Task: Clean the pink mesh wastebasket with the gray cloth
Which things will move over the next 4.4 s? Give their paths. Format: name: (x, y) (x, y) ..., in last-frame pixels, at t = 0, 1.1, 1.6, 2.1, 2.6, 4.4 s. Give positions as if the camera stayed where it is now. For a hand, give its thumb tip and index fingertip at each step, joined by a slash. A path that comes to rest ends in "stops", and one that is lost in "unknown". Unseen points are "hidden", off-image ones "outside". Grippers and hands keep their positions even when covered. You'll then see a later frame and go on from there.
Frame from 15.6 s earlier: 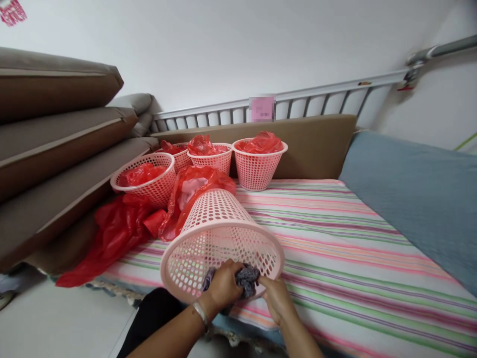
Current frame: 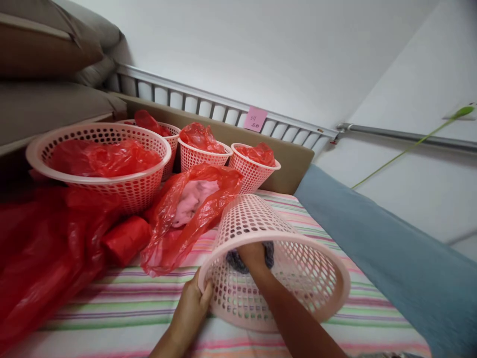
gray cloth: (247, 258) (238, 294) (245, 253) (241, 274) (238, 262) (244, 254)
left hand: (211, 275)/(217, 274) (214, 280)/(218, 276) (224, 285)/(224, 279) (217, 280)/(222, 287) (215, 283)/(222, 301) (219, 280)/(222, 288)
right hand: (239, 241)/(237, 234) (245, 303)/(233, 279) (236, 230)/(234, 225) (231, 260)/(231, 250) (234, 242)/(230, 234) (237, 233)/(234, 227)

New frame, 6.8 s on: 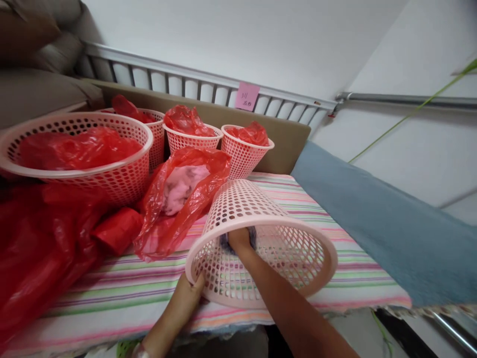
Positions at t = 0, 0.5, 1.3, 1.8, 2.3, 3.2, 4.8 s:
pink mesh wastebasket: (255, 245) (251, 246) (253, 233) (254, 236) (251, 232) (254, 242) (246, 243)
gray cloth: (238, 240) (228, 266) (238, 235) (233, 245) (235, 223) hidden (230, 231)
left hand: (207, 265)/(208, 259) (207, 267)/(208, 258) (215, 258)/(215, 256) (214, 260)/(213, 255) (206, 251)/(207, 248) (213, 269)/(206, 257) (197, 260)/(199, 256)
right hand: (230, 225)/(228, 218) (229, 258)/(225, 246) (231, 231)/(231, 221) (229, 236)/(227, 226) (228, 211)/(227, 204) unknown

